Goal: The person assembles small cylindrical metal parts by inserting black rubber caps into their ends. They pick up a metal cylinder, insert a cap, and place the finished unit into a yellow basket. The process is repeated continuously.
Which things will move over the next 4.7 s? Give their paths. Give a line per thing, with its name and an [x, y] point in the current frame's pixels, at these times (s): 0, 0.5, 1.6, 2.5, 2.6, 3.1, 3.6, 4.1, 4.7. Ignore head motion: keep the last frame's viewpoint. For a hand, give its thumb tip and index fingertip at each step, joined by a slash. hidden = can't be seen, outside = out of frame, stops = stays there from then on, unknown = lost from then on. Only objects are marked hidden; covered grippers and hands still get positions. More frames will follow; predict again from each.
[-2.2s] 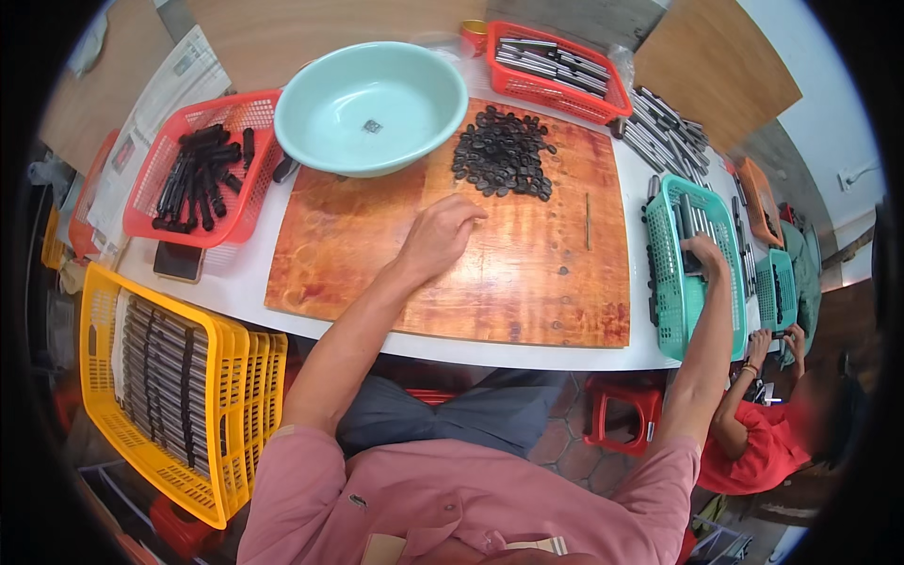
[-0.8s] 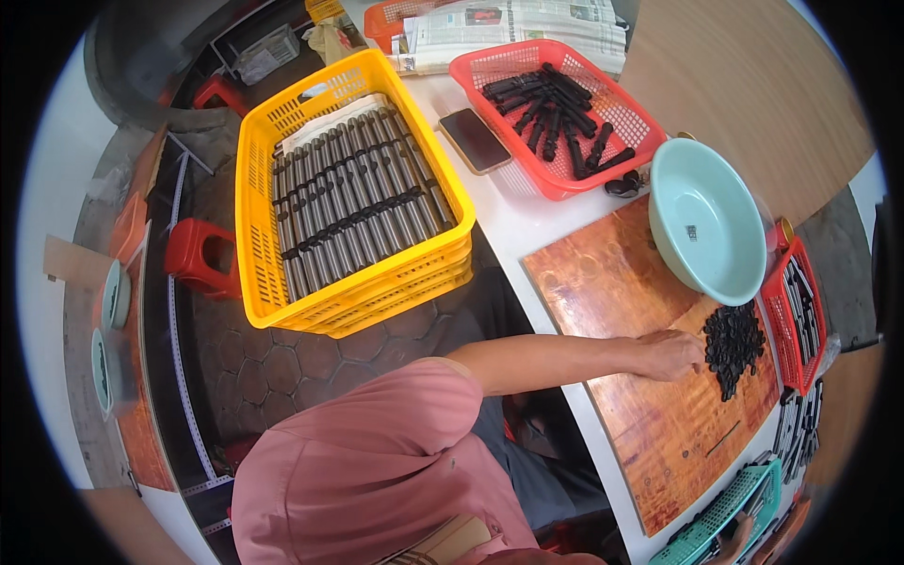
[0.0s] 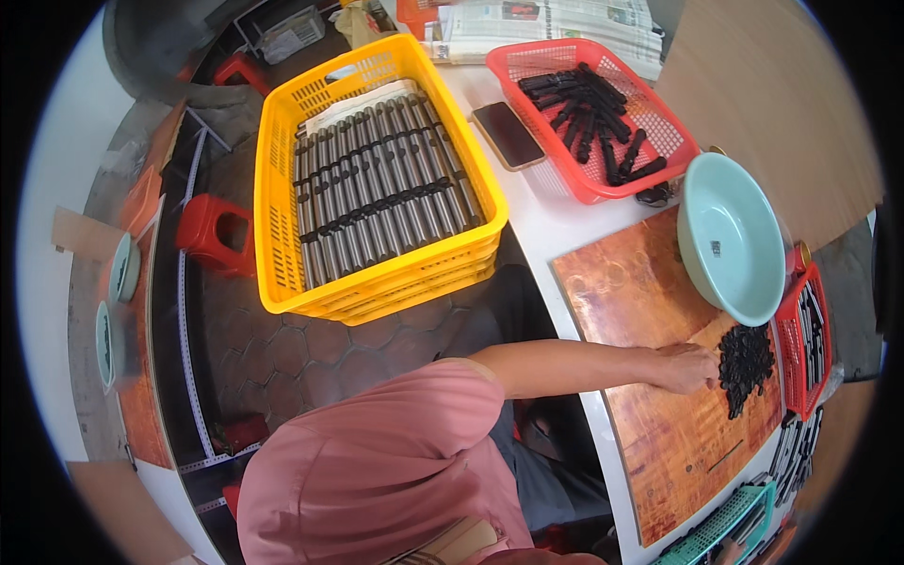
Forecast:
steel tube with black end: hidden hidden [739, 430] [708, 369] [699, 350] [706, 360] stops
left hand: [697, 378]/[703, 387] [699, 390]/[706, 397] [695, 368]/[697, 373] [727, 353]/[727, 366] [721, 332]/[725, 343] [725, 345]/[731, 350] [721, 340]/[730, 351] [717, 336]/[724, 346] [716, 340]/[722, 351]
right hand: [746, 531]/[756, 524] [755, 525]/[776, 509] [721, 454]/[736, 457] [630, 466]/[648, 456] [590, 516]/[616, 506] [579, 524]/[601, 511] [726, 431]/[734, 423] [709, 390]/[715, 387] [706, 393]/[716, 391]

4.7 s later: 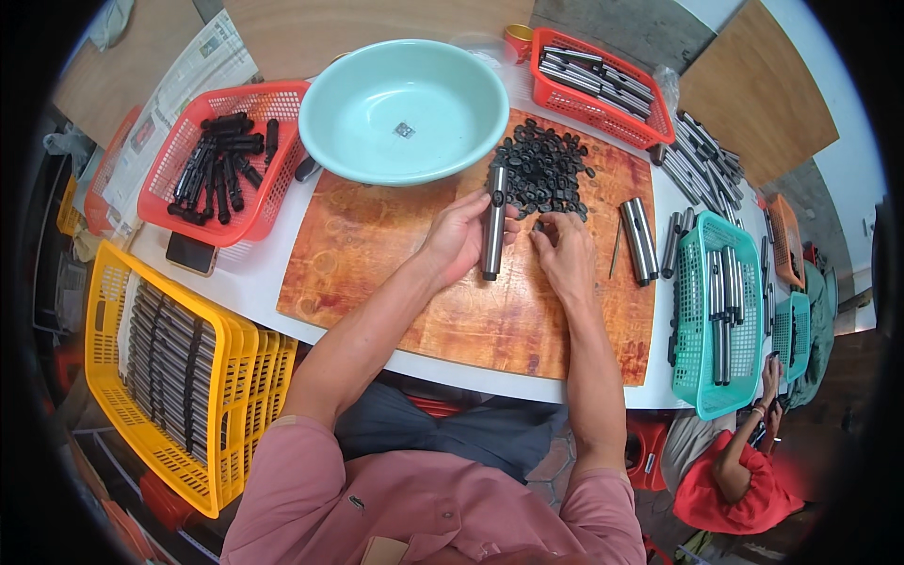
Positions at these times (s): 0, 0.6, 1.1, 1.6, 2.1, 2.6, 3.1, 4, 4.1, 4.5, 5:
steel tube with black end: [494, 222] [509, 241] [508, 245] [499, 260] [496, 265] [496, 268] [506, 265] [499, 244] [499, 245] [498, 252] [497, 257]
small black rubber cap: [540, 226] [522, 219] [521, 224] hidden hidden hidden hidden hidden hidden hidden hidden
left hand: [485, 193]/[502, 194] [508, 212]/[528, 203] [511, 214]/[527, 205] [511, 221]/[528, 237] [517, 226]/[529, 250] [521, 225]/[535, 255] [526, 231]/[534, 254] [492, 256]/[501, 232] [490, 257]/[500, 233] [493, 266]/[504, 242] [494, 270]/[502, 248]
right hand: [538, 233]/[545, 220] [527, 230]/[534, 213] [524, 233]/[529, 215] [523, 225]/[527, 200] [525, 224]/[528, 204] [528, 223]/[532, 202] [544, 221]/[551, 193] [527, 235]/[521, 221] [526, 238]/[520, 221] [522, 252]/[516, 228] [524, 262]/[520, 239]

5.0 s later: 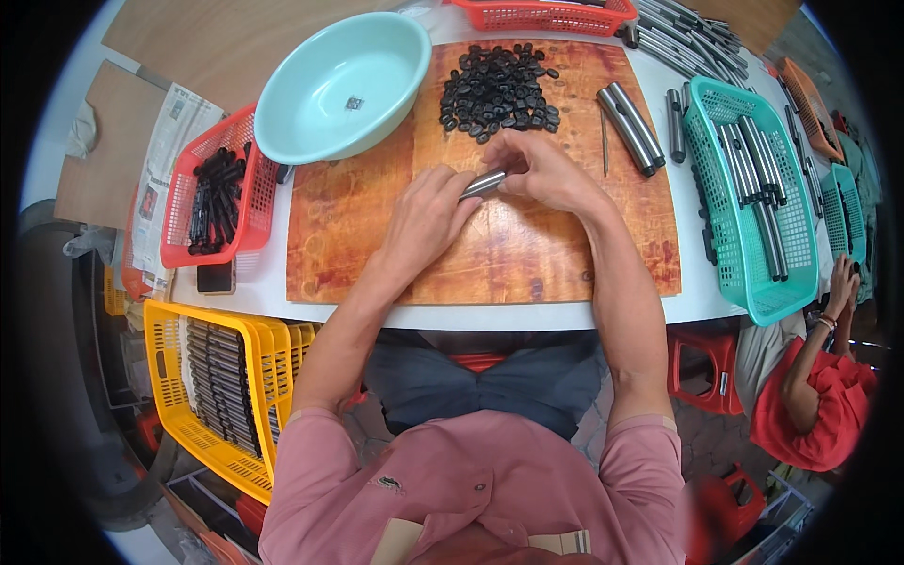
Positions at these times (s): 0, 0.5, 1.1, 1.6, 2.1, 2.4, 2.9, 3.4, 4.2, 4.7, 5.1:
steel tube with black end: [473, 188] [475, 196] [474, 198] [475, 191] [363, 293] [264, 365] [188, 368] [178, 331] [187, 318] stops
left hand: [474, 202]/[473, 177] [480, 207]/[478, 183] [483, 214]/[476, 194] [483, 211]/[475, 187] [375, 256]/[398, 258] [289, 336]/[292, 317] [209, 368]/[198, 360] [187, 336]/[182, 327] [196, 328]/[192, 321] [199, 318]/[190, 316] [200, 314]/[191, 316]
right hand: [505, 185]/[492, 163] [471, 151]/[483, 154] [473, 147]/[487, 148] [482, 129]/[486, 141] [504, 116]/[504, 136] [507, 114]/[508, 134] [511, 116]/[517, 131] [520, 118]/[534, 134] [524, 121]/[537, 135] [519, 121]/[531, 135] [516, 121]/[528, 136]

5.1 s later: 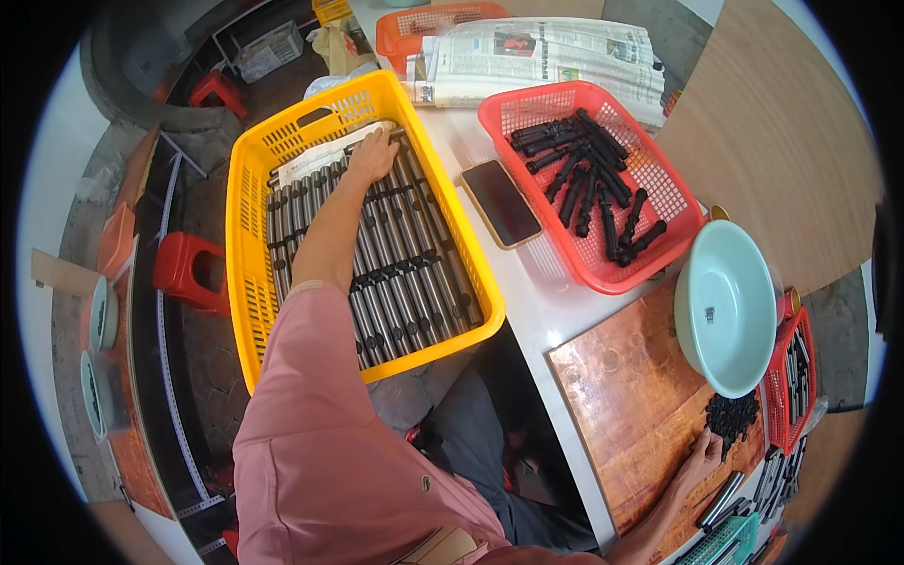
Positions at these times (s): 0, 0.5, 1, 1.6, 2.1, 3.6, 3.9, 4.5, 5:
steel tube with black end: [716, 497] [716, 497] [716, 497] [716, 497] [716, 497] [718, 487] [717, 487] [716, 437] [702, 425]
left hand: [397, 146]/[385, 132] [399, 151]/[383, 132] [398, 149]/[380, 131] [394, 146]/[371, 128] [368, 142]/[348, 127] [719, 424]/[726, 420] [716, 424]/[720, 422] [720, 435]/[729, 419] [714, 420]/[719, 417]
right hand: [709, 429]/[700, 440] [709, 429]/[700, 440] [710, 429]/[700, 440] [709, 429]/[700, 439] [707, 428]/[699, 438] [705, 506]/[708, 511] [702, 502]/[706, 510] [698, 460]/[706, 460] [713, 453]/[713, 455]

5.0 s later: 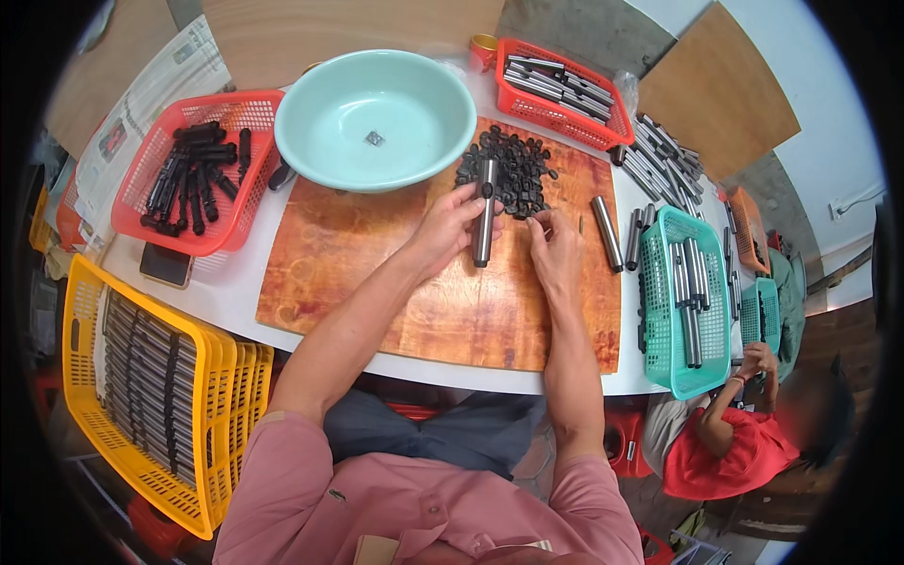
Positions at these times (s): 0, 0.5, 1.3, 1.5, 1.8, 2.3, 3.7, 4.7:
steel tube with black end: [484, 213] [483, 216] [490, 232] [494, 237] [496, 239] [495, 238] [483, 228] [466, 213]
thin metal rod tool: [581, 241] [581, 237] [556, 219] [550, 225] [547, 226] [544, 230] [598, 223] hidden
left hand: [483, 198]/[493, 190] [481, 202]/[491, 197] [489, 210]/[500, 208] [493, 216]/[505, 212] [498, 219]/[509, 214] [498, 218]/[508, 212] [485, 202]/[490, 205] [462, 185]/[470, 193]
right hand: [534, 218]/[539, 219] [587, 246]/[592, 250] [544, 220]/[542, 210] [537, 225]/[539, 214] [532, 227]/[533, 218] [531, 227]/[530, 221] [585, 214]/[576, 214] [538, 220]/[542, 213]

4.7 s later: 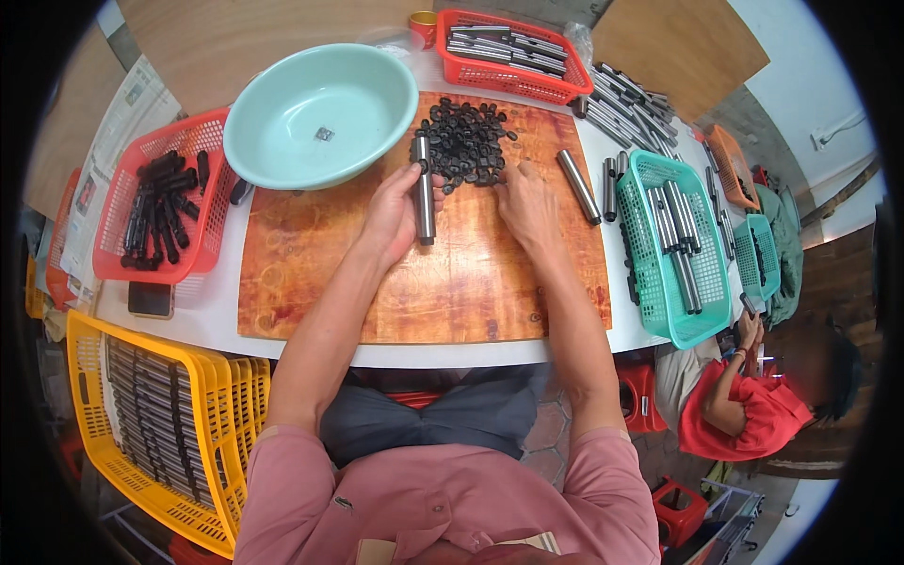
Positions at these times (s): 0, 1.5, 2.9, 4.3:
steel tube with black end: [424, 191] [439, 204] [452, 221] [451, 238]
small black rubber cap: hidden [496, 202] [463, 199] hidden
left hand: [416, 163]/[426, 170] [431, 176]/[441, 179] [457, 189]/[470, 186] [462, 195]/[478, 224]
right hand: [504, 185]/[507, 178] [495, 205]/[504, 197] [467, 207]/[469, 191] [474, 196]/[479, 175]

